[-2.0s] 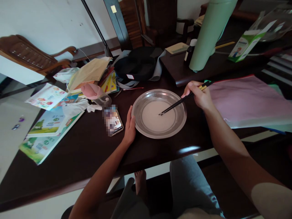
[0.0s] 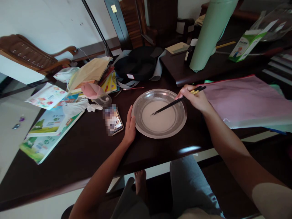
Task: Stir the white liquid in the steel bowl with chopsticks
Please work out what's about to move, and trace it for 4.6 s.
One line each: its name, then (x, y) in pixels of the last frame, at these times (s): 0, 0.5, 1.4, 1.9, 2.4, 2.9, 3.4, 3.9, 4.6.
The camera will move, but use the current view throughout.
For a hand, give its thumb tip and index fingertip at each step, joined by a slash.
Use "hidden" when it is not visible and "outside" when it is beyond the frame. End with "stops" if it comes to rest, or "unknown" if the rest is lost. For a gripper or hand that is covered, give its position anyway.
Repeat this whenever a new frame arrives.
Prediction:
pair of black chopsticks with gold bands: (179, 101) (184, 97) (185, 97) (187, 98) (184, 100) (182, 103) (178, 103) (179, 100) (184, 101)
right hand: (182, 89)/(181, 98) (186, 85)/(185, 95) (187, 85)/(185, 96) (189, 83)/(187, 95) (185, 86)/(184, 97) (183, 89)/(182, 99) (181, 91)/(180, 99) (182, 90)/(181, 98) (186, 87)/(184, 98)

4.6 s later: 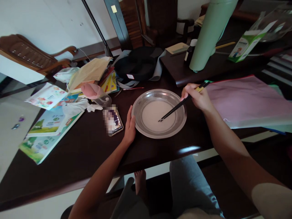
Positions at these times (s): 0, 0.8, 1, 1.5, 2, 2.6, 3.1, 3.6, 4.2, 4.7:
right hand: (185, 87)/(184, 98) (187, 86)/(185, 97) (181, 91)/(180, 99) (184, 88)/(182, 97) (187, 85)/(185, 96) (184, 88)/(183, 98) (183, 90)/(181, 99) (182, 90)/(180, 98) (187, 85)/(185, 96) (188, 85)/(186, 98)

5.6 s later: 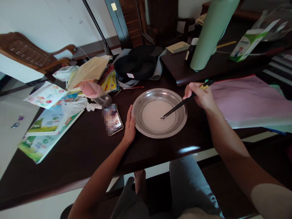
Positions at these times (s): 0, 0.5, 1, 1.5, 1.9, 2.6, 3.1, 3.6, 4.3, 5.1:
pair of black chopsticks with gold bands: (187, 100) (183, 102) (180, 101) (182, 98) (182, 98) (180, 103) (179, 101) (184, 98) (179, 103) (180, 103)
right hand: (187, 85)/(185, 98) (184, 89)/(182, 99) (183, 90)/(181, 99) (186, 87)/(183, 97) (185, 87)/(183, 97) (183, 90)/(181, 100) (182, 90)/(181, 99) (186, 86)/(184, 97) (182, 92)/(180, 101) (182, 92)/(181, 102)

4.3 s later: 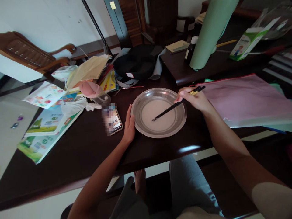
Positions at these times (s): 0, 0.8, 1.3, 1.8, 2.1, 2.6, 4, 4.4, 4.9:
pair of black chopsticks with gold bands: (179, 103) (180, 103) (179, 102) (181, 98) (179, 103) (179, 100) (186, 98) (186, 97) (186, 99)
right hand: (181, 91)/(180, 100) (182, 91)/(180, 101) (181, 91)/(180, 100) (184, 87)/(182, 97) (182, 90)/(180, 100) (182, 89)/(181, 98) (187, 85)/(185, 97) stops

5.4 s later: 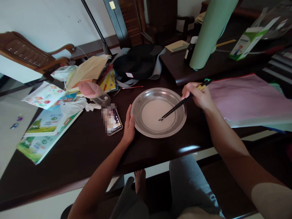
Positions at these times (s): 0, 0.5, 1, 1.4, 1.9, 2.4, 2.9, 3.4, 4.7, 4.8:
pair of black chopsticks with gold bands: (184, 100) (181, 102) (178, 104) (180, 103) (178, 103) (179, 100) (180, 99) (186, 97) (185, 97) (184, 101)
right hand: (186, 85)/(184, 97) (183, 88)/(181, 99) (180, 91)/(179, 101) (182, 90)/(181, 100) (181, 90)/(179, 99) (181, 90)/(179, 98) (182, 88)/(181, 97) (187, 84)/(185, 96) (187, 84)/(184, 96) (185, 87)/(183, 98)

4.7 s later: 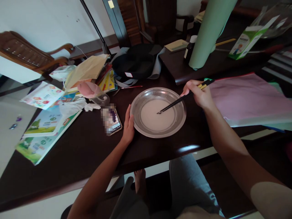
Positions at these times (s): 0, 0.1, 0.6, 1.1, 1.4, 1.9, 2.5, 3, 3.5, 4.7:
pair of black chopsticks with gold bands: (185, 97) (184, 100) (179, 102) (177, 101) (180, 102) (178, 102) (185, 96) (186, 96) (185, 99) (185, 96)
right hand: (186, 84)/(184, 96) (184, 86)/(183, 98) (181, 89)/(180, 99) (180, 90)/(178, 99) (181, 88)/(180, 99) (180, 90)/(179, 99) (187, 83)/(185, 95) (188, 83)/(186, 95) (186, 84)/(184, 97) (185, 85)/(183, 96)

